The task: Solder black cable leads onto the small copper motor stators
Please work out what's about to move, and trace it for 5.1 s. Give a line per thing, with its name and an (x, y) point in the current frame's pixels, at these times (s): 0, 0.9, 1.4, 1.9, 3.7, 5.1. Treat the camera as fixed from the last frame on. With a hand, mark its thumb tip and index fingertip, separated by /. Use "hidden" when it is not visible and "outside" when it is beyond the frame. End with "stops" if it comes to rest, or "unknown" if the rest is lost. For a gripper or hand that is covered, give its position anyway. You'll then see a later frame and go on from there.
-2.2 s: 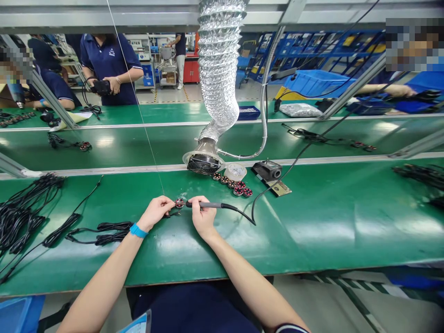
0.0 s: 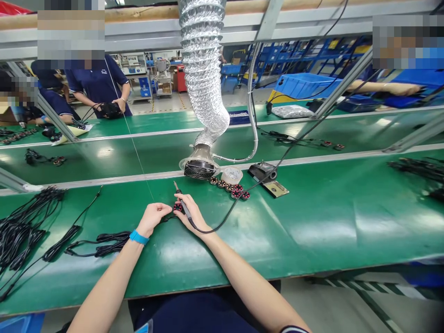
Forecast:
grey soldering iron: (185, 206) (185, 209) (195, 212) (260, 220) (254, 201) (189, 214)
copper motor stator: (178, 206) (173, 207) (168, 196) (168, 196) hidden (168, 195)
copper motor stator: hidden hidden hidden hidden (246, 196) (183, 213)
bundled black cable: (113, 237) (114, 237) (107, 238) (108, 240) hidden (112, 207)
thin solder wire: (125, 116) (121, 119) (120, 120) (89, 125) hidden (127, 110)
left hand: (175, 209)/(172, 211) (175, 206)/(172, 205) (152, 193)/(153, 195) (130, 249)/(125, 243) unknown
right hand: (177, 211)/(174, 196) (180, 209)/(175, 197) (190, 209)/(185, 200) (251, 212)/(251, 201) (246, 201)/(248, 185) (183, 218)/(179, 204)

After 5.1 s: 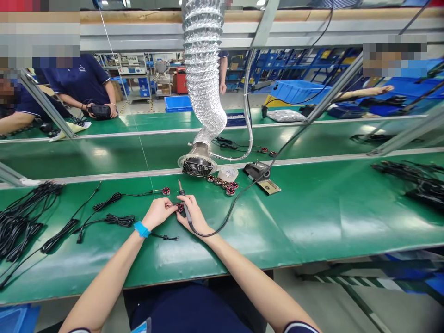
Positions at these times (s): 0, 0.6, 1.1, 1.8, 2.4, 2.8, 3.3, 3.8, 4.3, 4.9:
bundled black cable: (121, 221) (121, 221) (121, 221) (121, 221) (123, 218) (121, 219) (122, 221) (131, 224) (125, 222) (122, 223)
thin solder wire: (129, 106) (129, 109) (135, 109) (131, 107) (125, 115) (129, 105) (146, 145) (144, 148) (137, 130) (131, 112)
left hand: (178, 207)/(173, 211) (177, 207)/(175, 210) (177, 205)/(173, 210) (176, 204)/(174, 208) (176, 239)/(173, 236) (173, 216)/(172, 215) (177, 214)/(176, 210) (179, 212)/(175, 212) (178, 209)/(176, 211) (175, 208)/(174, 211)

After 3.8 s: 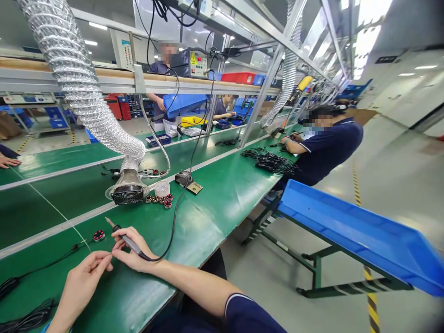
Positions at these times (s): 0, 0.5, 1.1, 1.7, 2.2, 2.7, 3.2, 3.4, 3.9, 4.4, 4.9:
grey soldering iron: (129, 241) (129, 241) (126, 243) (119, 256) (121, 254) (123, 250) (140, 237) stops
copper motor stator: (119, 245) (119, 245) (115, 249) (111, 255) (111, 252) (114, 251) (117, 248) stops
bundled black cable: (31, 319) (22, 321) (23, 325) (28, 325) (21, 328) (25, 322) stops
thin solder wire: (45, 199) (26, 181) (11, 161) (27, 160) (19, 169) (19, 160) (19, 163) stops
left hand: (113, 255)/(111, 258) (111, 253)/(112, 256) (108, 253)/(109, 257) (114, 261)/(120, 259) (111, 260)/(114, 263) (110, 253)/(110, 260) (110, 248)/(109, 253) stops
right hand: (111, 254)/(113, 236) (113, 253)/(115, 236) (112, 255)/(113, 239) (109, 259)/(103, 252) (114, 254)/(107, 249) (117, 250)/(109, 243) (129, 235)/(124, 240) (127, 238)/(123, 243) (126, 238)/(122, 245) (128, 236)/(124, 242) (128, 236)/(124, 241)

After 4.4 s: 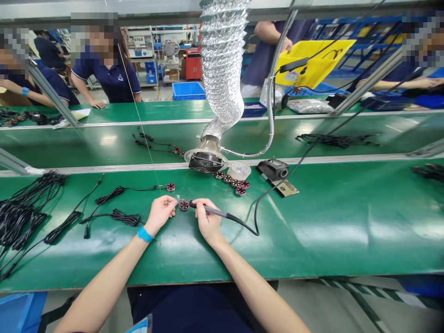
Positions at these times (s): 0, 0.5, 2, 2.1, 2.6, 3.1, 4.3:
grey soldering iron: (210, 209) (209, 210) (186, 205) (186, 205) (190, 202) (191, 203) (211, 210)
right hand: (199, 202)/(192, 204) (198, 202)/(192, 204) (182, 204)/(175, 193) (182, 204)/(175, 194) (185, 204)/(180, 193) (185, 206)/(181, 194) (202, 203)/(196, 208)

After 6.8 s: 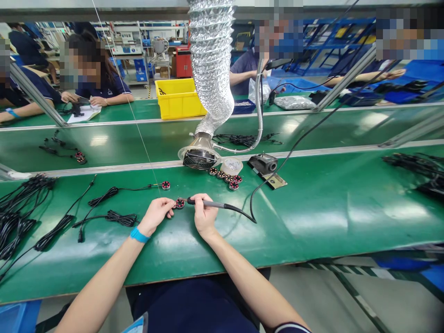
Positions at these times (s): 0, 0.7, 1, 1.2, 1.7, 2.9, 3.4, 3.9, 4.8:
grey soldering iron: (207, 203) (190, 201) (187, 202) (187, 202) (185, 198) (184, 204) (212, 209) stops
left hand: (177, 202)/(176, 207) (178, 202)/(176, 207) (177, 202)/(175, 207) (175, 202)/(173, 205) (177, 202)/(176, 205) (175, 204)/(170, 198) (178, 207)/(172, 201) stops
right hand: (198, 196)/(191, 200) (183, 206)/(181, 188) (181, 208)/(178, 189) (182, 207)/(177, 188) (178, 203)/(175, 189) (180, 204)/(173, 193) (203, 200)/(194, 208) (199, 202)/(190, 211) (202, 200)/(193, 208)

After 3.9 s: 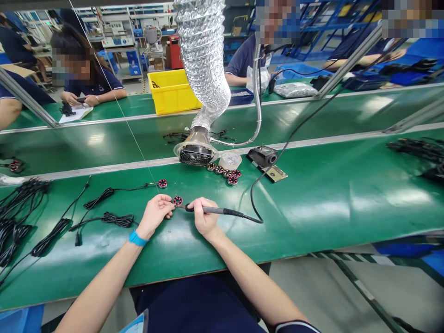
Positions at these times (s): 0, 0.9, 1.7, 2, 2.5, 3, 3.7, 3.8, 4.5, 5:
grey soldering iron: (207, 209) (209, 207) (207, 204) (189, 199) (186, 198) (187, 199) (188, 198) (188, 198) (182, 202) (180, 200)
bundled black cable: (118, 219) (118, 220) (118, 219) (118, 220) (118, 220) (118, 221) (118, 221) (118, 221) (117, 221) (109, 223)
thin solder wire: (119, 104) (119, 104) (119, 104) (118, 103) (120, 100) (114, 96) (108, 95) (106, 94) (104, 89) (109, 100)
left hand: (176, 207)/(171, 201) (176, 207)/(171, 201) (175, 206)/(171, 201) (174, 205)/(170, 200) (171, 201)/(168, 199) (172, 203)/(170, 200) (171, 203)/(169, 205) (172, 202)/(169, 205) (172, 204)/(170, 207) (132, 217)/(135, 215)
right hand: (196, 201)/(187, 210) (199, 199)/(190, 207) (197, 195)/(188, 201) (182, 204)/(179, 186) (181, 202)/(176, 188) (182, 201)/(178, 190) (182, 201)/(179, 188) (181, 202)/(179, 188) (176, 207)/(172, 193) (175, 205)/(173, 193)

